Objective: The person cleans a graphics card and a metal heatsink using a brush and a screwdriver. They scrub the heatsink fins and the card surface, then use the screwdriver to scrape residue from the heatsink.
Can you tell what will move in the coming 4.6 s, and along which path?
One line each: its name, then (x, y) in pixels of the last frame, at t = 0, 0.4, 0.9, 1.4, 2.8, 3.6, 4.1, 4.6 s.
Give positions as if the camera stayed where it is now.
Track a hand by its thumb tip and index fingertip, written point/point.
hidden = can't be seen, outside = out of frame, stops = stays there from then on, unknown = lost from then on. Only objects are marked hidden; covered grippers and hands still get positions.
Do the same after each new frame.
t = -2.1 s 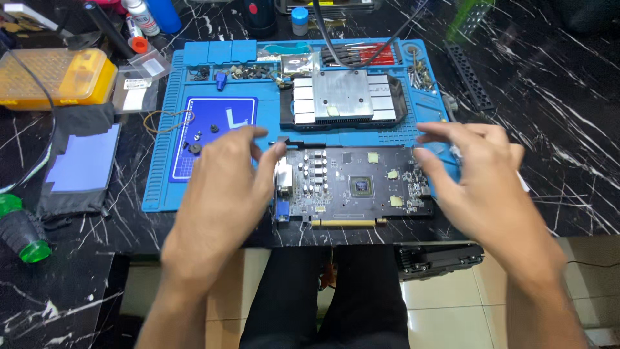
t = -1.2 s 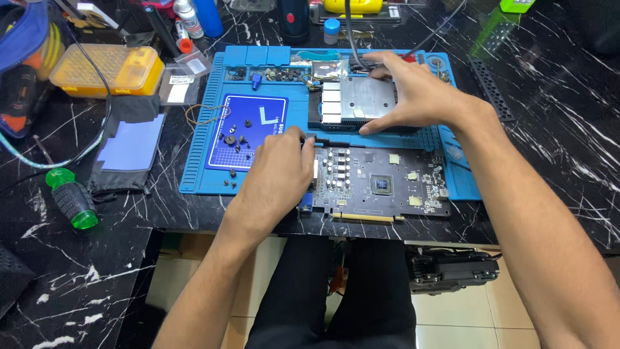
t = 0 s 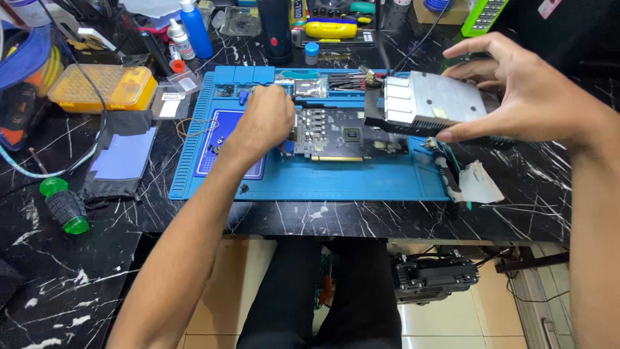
silver heatsink with black shroud: (436, 107) (431, 117) (374, 175) (346, 186) (354, 189) stops
green and black toothbrush: (455, 170) (455, 170) (455, 170) (455, 170) (455, 170) (473, 99) (338, 270) (345, 309)
left hand: (286, 98)/(279, 123) (286, 97)/(279, 120) (287, 99)/(283, 106) (330, 239)/(306, 152) (330, 237)/(313, 177) (328, 240)/(307, 178) (360, 296)/(368, 261) (349, 310)/(356, 307)
right hand: (449, 148)/(448, 62) (446, 164)/(442, 75) (392, 220)/(377, 139) (354, 228)/(347, 152) (441, 173)/(439, 160) (468, 111)/(470, 108) (349, 290)/(362, 274) (363, 279)/(364, 282)

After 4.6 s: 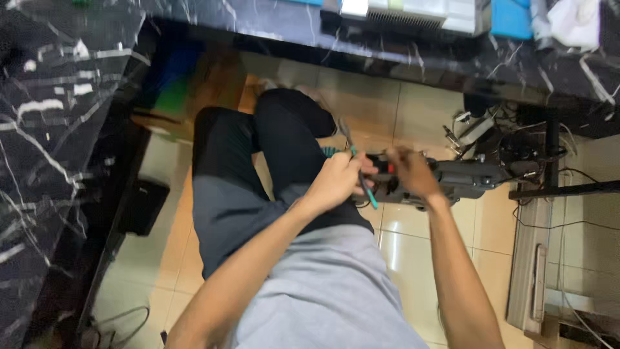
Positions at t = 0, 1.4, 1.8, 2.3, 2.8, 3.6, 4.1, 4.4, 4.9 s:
green and black toothbrush: (358, 168) (407, 108) (474, 53) (486, 20) (495, 59) (499, 63) (489, 38) (473, 20) (435, 19)
left hand: (364, 164)/(370, 168) (417, 109)/(403, 115) (381, 37)/outside (393, 30)/outside (390, 37)/outside (387, 42)/outside stops
right hand: (384, 146)/(382, 155) (412, 153)/(389, 161) (471, 71)/(480, 72) (489, 30)/(497, 42) (500, 69)/(512, 81) (505, 74)/(520, 89) (495, 53)/(505, 64) (476, 38)/(490, 42) (441, 41)/(461, 48)

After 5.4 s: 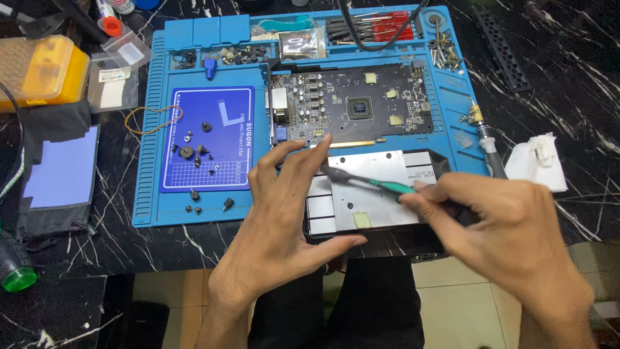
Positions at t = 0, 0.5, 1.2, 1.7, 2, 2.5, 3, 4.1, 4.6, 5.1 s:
silver heatsink with black shroud: (372, 191) (372, 192) (375, 193) (377, 194) (370, 192) (369, 193) (374, 192) (356, 192) (351, 193) (376, 191)
green and black toothbrush: (395, 187) (448, 187) (452, 189) (449, 181) (460, 231) (456, 204) (447, 189) (467, 219) (507, 205) (486, 223)
left hand: (364, 248)/(329, 143) (362, 248)/(330, 148) (361, 247)/(337, 154) (364, 246)/(341, 149) (361, 248)/(334, 149) (363, 248)/(331, 145) (359, 248)/(329, 146) (325, 248)/(274, 159) (318, 256)/(269, 165) (379, 251)/(356, 144)
right hand: (412, 207)/(426, 205) (460, 204)/(469, 205) (460, 203)/(475, 210) (457, 198)/(472, 205) (467, 250)/(482, 264) (464, 221)/(475, 226) (454, 204)/(471, 214) (478, 238)/(490, 255) (514, 234)/(523, 224) (496, 244)/(504, 258)

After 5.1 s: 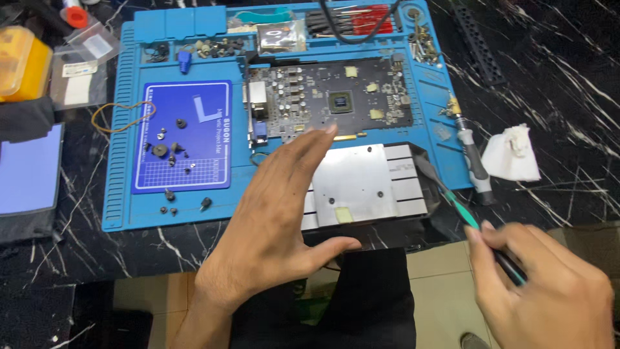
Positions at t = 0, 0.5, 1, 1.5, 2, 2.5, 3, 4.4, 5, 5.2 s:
silver heatsink with black shroud: (356, 185) (360, 183) (360, 185) (366, 184) (364, 185) (362, 185) (363, 186) (361, 184) (366, 193) (376, 231)
green and black toothbrush: (466, 214) (443, 223) (453, 241) (437, 202) (449, 204) (457, 228) (461, 235) (461, 193) (529, 201) (583, 190)
left hand: (362, 246)/(335, 138) (363, 235)/(330, 120) (361, 236)/(334, 117) (366, 235)/(345, 121) (364, 235)/(347, 124) (364, 233)/(341, 124) (365, 235)/(341, 123) (364, 238)/(340, 124) (371, 239)/(347, 119) (377, 274)/(335, 159)
right hand: (475, 234)/(484, 247) (445, 249)/(456, 270) (462, 264)/(469, 283) (439, 230)/(449, 244) (458, 233)/(470, 248) (474, 256)/(481, 255) (472, 266)/(497, 285) (612, 301)/(511, 231) (540, 231)/(559, 256) (543, 244)/(509, 270)

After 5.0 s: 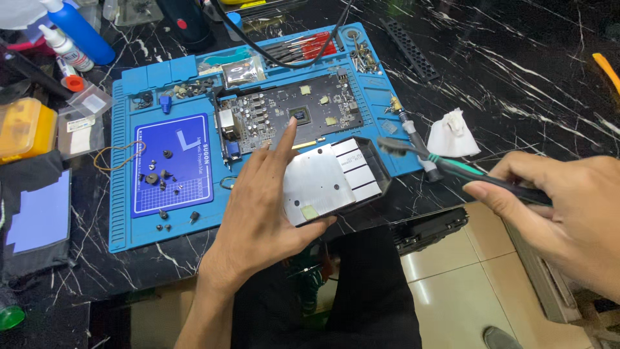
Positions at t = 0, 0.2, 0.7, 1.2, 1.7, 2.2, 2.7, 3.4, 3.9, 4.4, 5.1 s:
silver heatsink with black shroud: (320, 182) (329, 210) (300, 282) outside outside outside outside outside outside outside outside
green and black toothbrush: (461, 170) (497, 152) (393, 214) (267, 229) (246, 297) (286, 331) (276, 333) outside outside (278, 337) outside
left hand: (334, 222)/(291, 125) (342, 251)/(282, 155) (322, 308)/(227, 289) outside/(189, 326) outside outside outside outside outside outside outside
right hand: (472, 193)/(496, 213) (474, 202)/(461, 233) (347, 264)/(384, 268) (265, 298)/(297, 272) outside/(289, 332) (305, 335)/(292, 317) (291, 339)/(306, 331) outside outside (295, 341)/(332, 331) (266, 348)/(281, 345)

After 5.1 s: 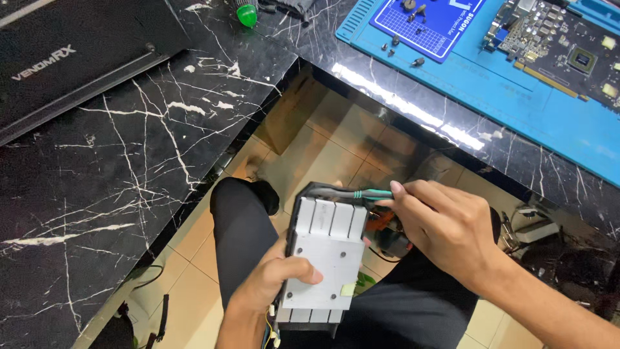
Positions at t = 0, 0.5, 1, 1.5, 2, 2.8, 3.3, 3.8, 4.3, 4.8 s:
silver heatsink with black shroud: (322, 264) (319, 263) (321, 255) (313, 257) (309, 267) (299, 253) (309, 258) stops
green and black toothbrush: (376, 194) (376, 203) (360, 201) (359, 195) (361, 215) (363, 204) (341, 208) (333, 221) (338, 211) (338, 195)
left hand: (315, 277)/(326, 242) (315, 278)/(345, 236) (319, 266)/(333, 236) (311, 272)/(346, 228) (307, 279)/(336, 240) (299, 263)/(301, 237) (309, 270)/(326, 235) (299, 266)/(308, 232) (305, 269)/(308, 246) (305, 267)/(306, 245)
right hand: (395, 197)/(406, 207) (386, 223)/(403, 229) (366, 212)/(397, 230) (364, 205)/(384, 211) (367, 221)/(398, 234) (368, 219)/(394, 227) (343, 216)/(377, 222) (334, 215)/(360, 240) (341, 228)/(371, 239) (356, 200)/(342, 187)

